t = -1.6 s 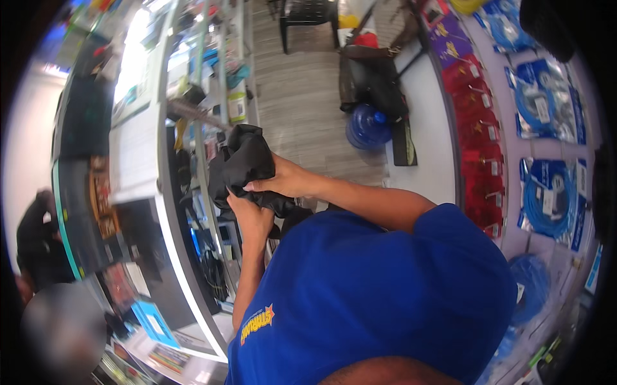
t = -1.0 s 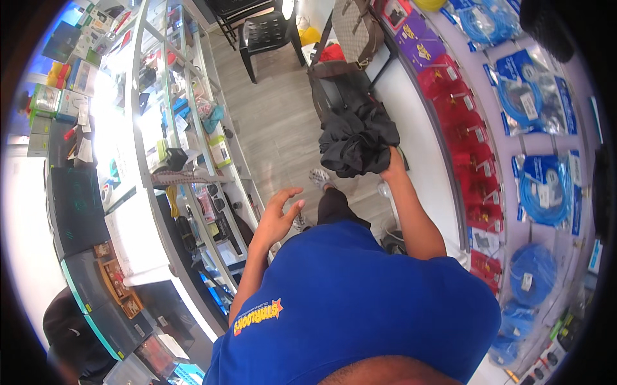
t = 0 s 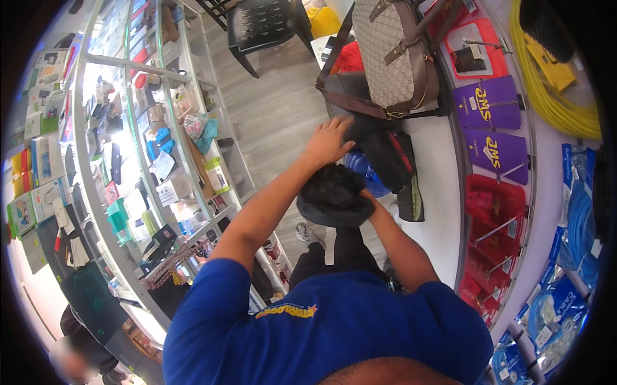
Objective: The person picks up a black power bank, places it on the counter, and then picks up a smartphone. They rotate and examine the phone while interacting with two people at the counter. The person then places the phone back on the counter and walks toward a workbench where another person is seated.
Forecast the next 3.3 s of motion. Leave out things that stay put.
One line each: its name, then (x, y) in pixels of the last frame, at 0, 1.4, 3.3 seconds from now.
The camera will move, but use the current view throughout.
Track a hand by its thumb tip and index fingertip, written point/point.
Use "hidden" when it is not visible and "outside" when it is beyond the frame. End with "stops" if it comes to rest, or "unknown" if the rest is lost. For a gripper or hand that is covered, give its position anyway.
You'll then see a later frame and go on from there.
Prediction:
bundled black cloth: (334, 195) (372, 123) hidden
left hand: (353, 146)/(350, 118) (306, 249)/(302, 239) outside
right hand: (336, 191)/(325, 189) (388, 103)/(393, 107) outside

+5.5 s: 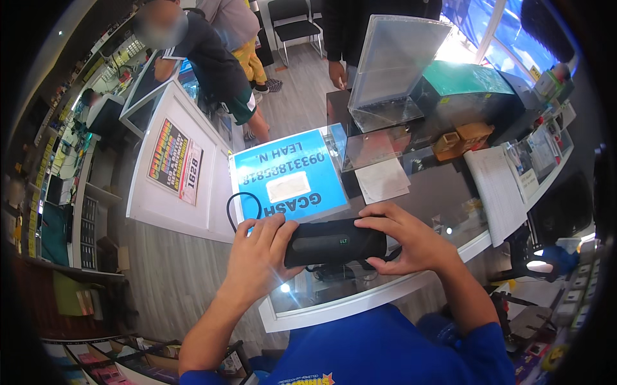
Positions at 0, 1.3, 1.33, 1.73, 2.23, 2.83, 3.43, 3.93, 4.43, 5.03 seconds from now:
left hand: (297, 265)/(294, 222) (311, 271)/(301, 239) (311, 271)/(299, 240) (311, 267)/(295, 238) (311, 265)/(295, 237) (309, 267)/(298, 241) (307, 265)/(295, 241) stops
right hand: (372, 264)/(358, 222) (350, 261)/(342, 240) (351, 261)/(342, 240) (350, 257)/(342, 237) (349, 256)/(355, 218) (348, 257)/(353, 221) (386, 230)/(387, 194) (404, 213)/(396, 190) (397, 217)/(386, 201) (389, 219)/(380, 207)

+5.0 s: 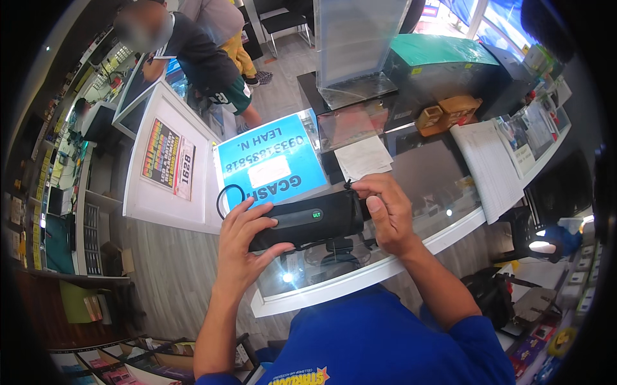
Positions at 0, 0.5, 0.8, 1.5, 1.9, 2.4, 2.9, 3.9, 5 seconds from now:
left hand: (290, 250)/(272, 223) (291, 249)/(275, 223) (292, 247)/(273, 219) (268, 244)/(242, 220) (272, 263)/(258, 232) (273, 262)/(247, 228) (276, 260)/(238, 224) (278, 247)/(249, 213) (274, 249)/(247, 216)
right hand: (368, 199)/(358, 187) (364, 199)/(355, 186) (360, 198)/(354, 182) (342, 229)/(350, 179) (362, 236)/(363, 186) (370, 234)/(360, 185) (377, 234)/(360, 192) (356, 231)/(362, 180) (354, 235)/(361, 182)

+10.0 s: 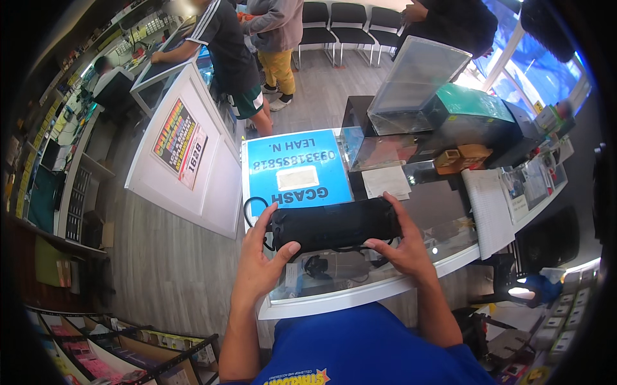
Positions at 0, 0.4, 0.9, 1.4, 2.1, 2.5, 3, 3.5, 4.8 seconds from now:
black portable speaker with strap: (335, 225) (337, 224) (333, 222) (334, 223) (333, 221) (334, 212) (332, 212) (331, 222) (310, 232)
left hand: (302, 245)/(274, 206) (299, 243)/(273, 206) (296, 237)/(272, 203) (303, 248)/(275, 207) (298, 243)/(274, 205) (292, 208)/(276, 194) (311, 235)/(277, 190) (314, 253)/(279, 202) (251, 243)/(243, 216)
right hand: (366, 246)/(384, 195) (370, 243)/(383, 192) (387, 213)/(389, 195) (384, 199)/(386, 196) (396, 182)/(394, 169) (367, 232)/(375, 193) (370, 224)/(384, 184) (389, 226)/(373, 202) (371, 226)/(356, 180)

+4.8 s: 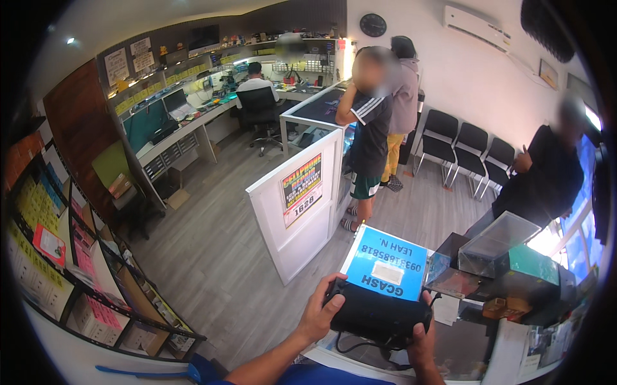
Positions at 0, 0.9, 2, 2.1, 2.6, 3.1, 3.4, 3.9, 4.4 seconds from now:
black portable speaker with strap: (379, 312) (192, 265) (184, 176) (187, 169) (211, 102) (213, 99) (216, 94) (217, 89) (221, 95)
left hand: (341, 296)/(342, 276) (166, 259)/(182, 252) (168, 178)/(174, 182) (173, 171)/(177, 176) (185, 100)/(190, 103) (200, 82)/(207, 83) (206, 79)/(210, 78) (209, 73)/(214, 73) (214, 84)/(213, 83)
right hand: (421, 326)/(425, 294) (206, 265)/(233, 248) (191, 163)/(197, 174) (195, 157)/(198, 166) (223, 104)/(225, 108) (221, 107)/(224, 111) (226, 103)/(226, 107) stops

